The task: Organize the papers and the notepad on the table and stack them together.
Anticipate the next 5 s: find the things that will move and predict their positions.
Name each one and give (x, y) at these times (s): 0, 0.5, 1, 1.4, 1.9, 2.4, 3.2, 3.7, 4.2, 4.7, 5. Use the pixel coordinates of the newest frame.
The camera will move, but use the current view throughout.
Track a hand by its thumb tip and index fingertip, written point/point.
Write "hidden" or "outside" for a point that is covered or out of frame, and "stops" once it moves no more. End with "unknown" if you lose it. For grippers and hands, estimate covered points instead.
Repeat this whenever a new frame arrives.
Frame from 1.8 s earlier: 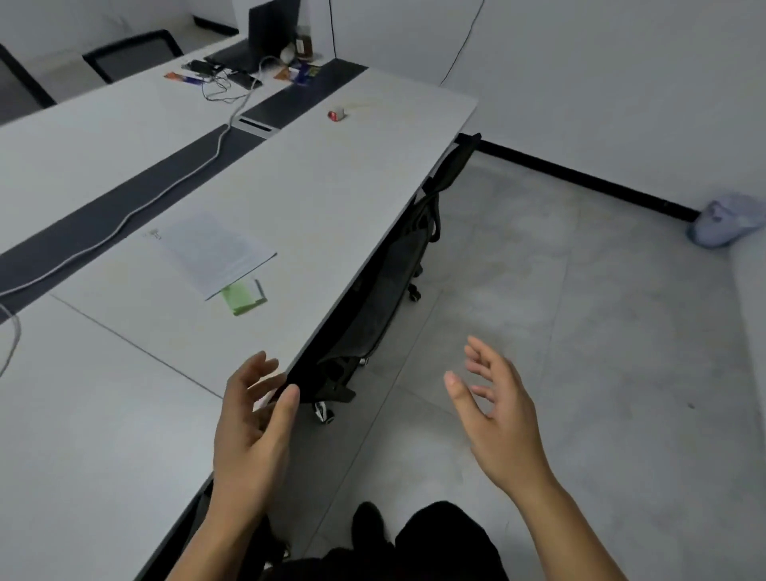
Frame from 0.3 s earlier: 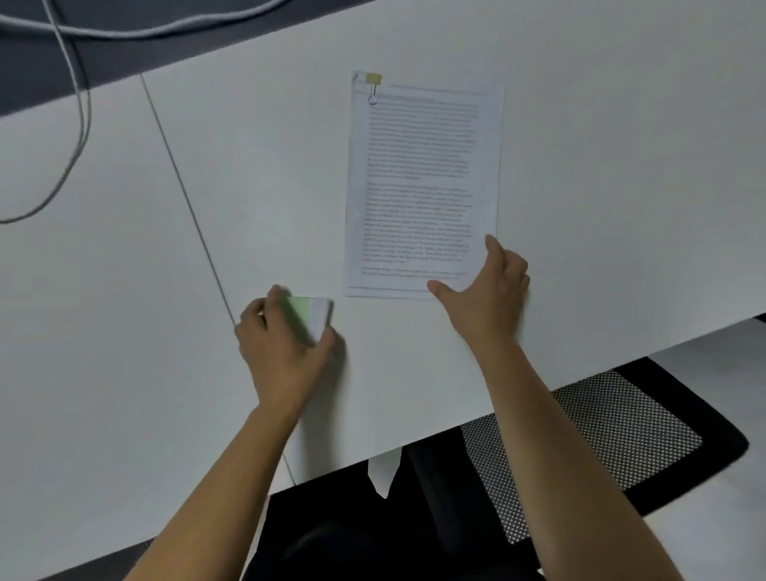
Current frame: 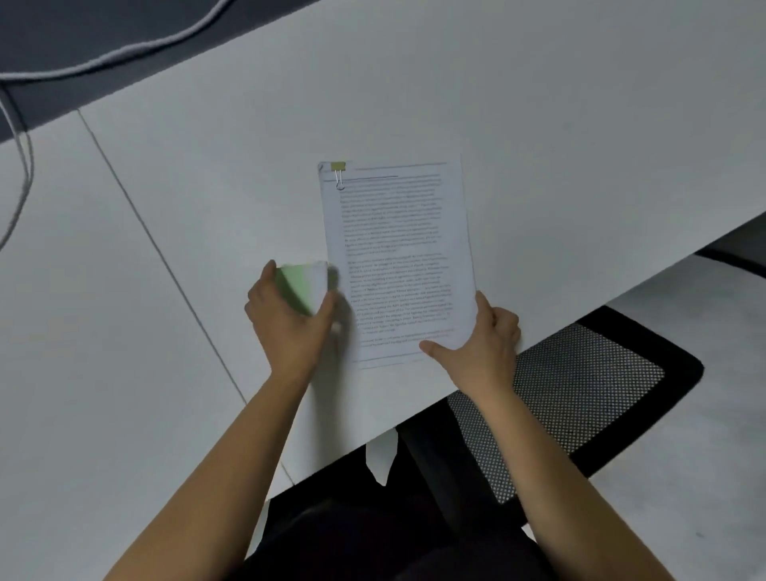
green notepad: (302, 287) (354, 347) (261, 404) outside outside outside outside hidden hidden hidden hidden
printed papers with yellow clip: (396, 261) (409, 328) (433, 349) (374, 389) outside outside outside hidden hidden hidden hidden
left hand: (335, 288)/(270, 263) (378, 358)/(332, 305) (311, 401)/(239, 342) outside outside outside outside unknown
right hand: (422, 344)/(481, 293) (439, 388)/(458, 383) (495, 393)/(503, 372) (519, 449)/(505, 403) outside outside outside unknown

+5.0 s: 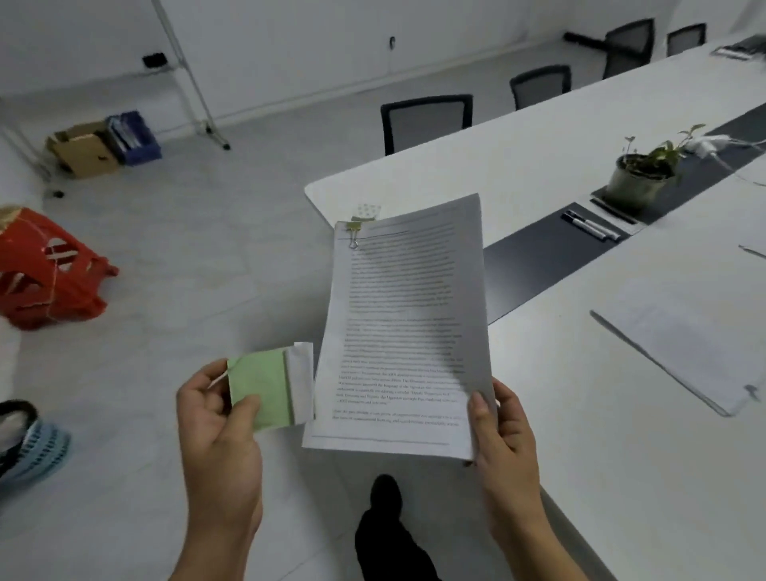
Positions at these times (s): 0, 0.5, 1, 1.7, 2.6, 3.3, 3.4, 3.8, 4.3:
green notepad: (270, 387) (305, 203) (332, 173) (364, 209) (371, 204) (369, 205) (369, 205) (369, 205) hidden
printed papers with yellow clip: (403, 329) (422, 224) (423, 219) (407, 258) (405, 259) (409, 249) stops
left hand: (250, 395)/(230, 362) (292, 198)/(286, 174) (321, 166)/(326, 151) (357, 206)/(359, 196) (379, 211)/(364, 193) (366, 197)/(371, 195) (359, 188)/(368, 185) (380, 209)/(395, 200) (548, 452)/(584, 428)
right hand: (477, 395)/(472, 378) (437, 241)/(443, 232) (414, 228)/(421, 226) (408, 265)/(424, 272) (409, 272)/(431, 274) (401, 239)/(424, 248) (399, 233)/(421, 239) (397, 293)/(431, 310) outside

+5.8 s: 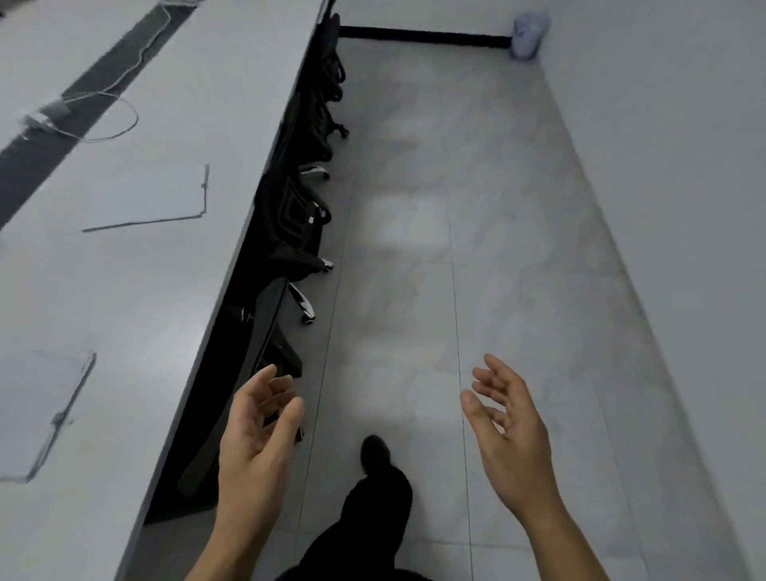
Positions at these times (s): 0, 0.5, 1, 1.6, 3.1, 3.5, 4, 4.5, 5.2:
blank papers with small teal clip: (148, 196) (148, 196) (148, 196) (155, 193) (151, 226) (106, 221) (130, 243) (224, 287) (192, 272)
printed papers with teal clip: (33, 410) (33, 410) (33, 410) (33, 410) outside (90, 340) (109, 370) (148, 364) (177, 365)
left hand: (297, 404)/(277, 371) (260, 195)/(243, 173) (183, 145)/(157, 139) (170, 184)/(142, 175) (87, 343)/(46, 373) (148, 313)/(123, 331) (117, 323)/(146, 389) (181, 319)/(150, 376) (186, 331)/(176, 388)
right hand: (466, 401)/(482, 363) (391, 182)/(395, 164) (260, 104)/(250, 94) (193, 162)/(185, 159) (152, 206)/(136, 210) (87, 177)/(66, 179) (50, 163)/(60, 171) (181, 235)/(167, 234) (235, 262)/(185, 253)

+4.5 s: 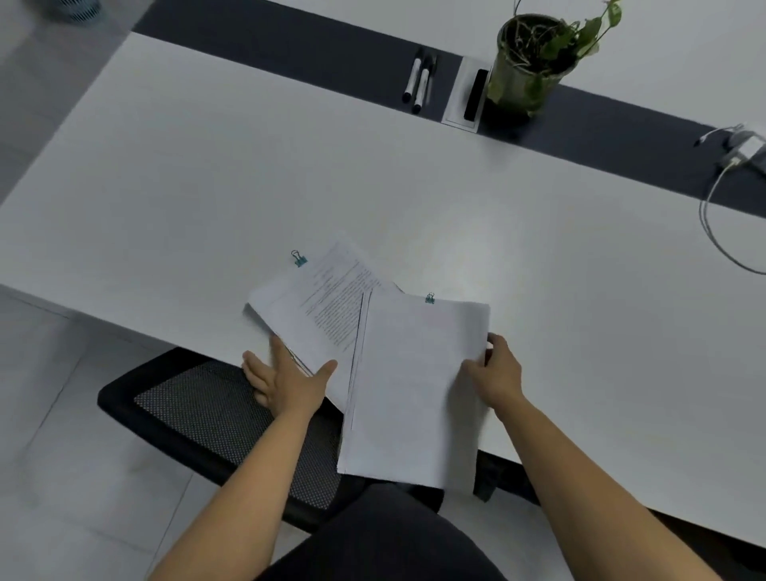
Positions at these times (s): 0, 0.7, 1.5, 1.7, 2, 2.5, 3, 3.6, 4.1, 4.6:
blank papers with small teal clip: (415, 389) (439, 353) (464, 361) (484, 351) (513, 332) (343, 387) outside outside outside outside
printed papers with teal clip: (321, 311) (315, 339) (325, 362) (332, 350) (292, 347) (134, 442) outside outside outside outside
left hand: (339, 362)/(273, 334) (318, 371)/(249, 363) (297, 402)/(290, 381) (303, 392)/(297, 371) (279, 438)/(247, 411) outside outside outside outside outside
right hand: (470, 362)/(483, 336) (414, 436)/(442, 364) (452, 446)/(436, 391) (501, 417)/(487, 369) (593, 416)/(594, 392) (391, 505)/(377, 476) outside outside outside outside

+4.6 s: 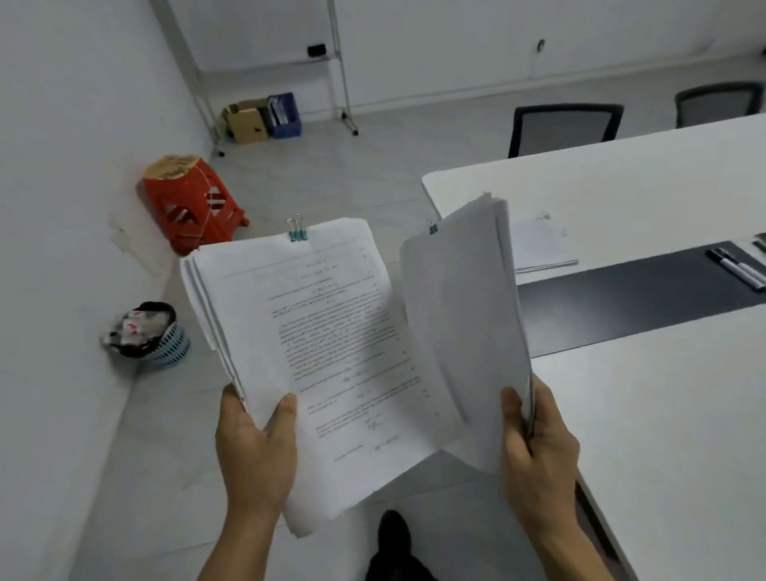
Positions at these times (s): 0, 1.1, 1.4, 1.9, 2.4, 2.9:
blank papers with small teal clip: (469, 329) (506, 186) (505, 229) (515, 231) hidden hidden
printed papers with teal clip: (326, 359) (424, 123) (460, 114) (496, 151) (506, 209) (504, 225)
left hand: (292, 391)/(265, 366) (406, 128)/(405, 118) (444, 121)/(443, 111) (481, 140)/(492, 133) (486, 194)/(499, 194) (467, 216)/(480, 217)
right hand: (508, 391)/(505, 369) (502, 205)/(504, 200) (497, 248)/(499, 253) (512, 237)/(520, 257) (504, 229)/(515, 236) (485, 248)/(504, 261)

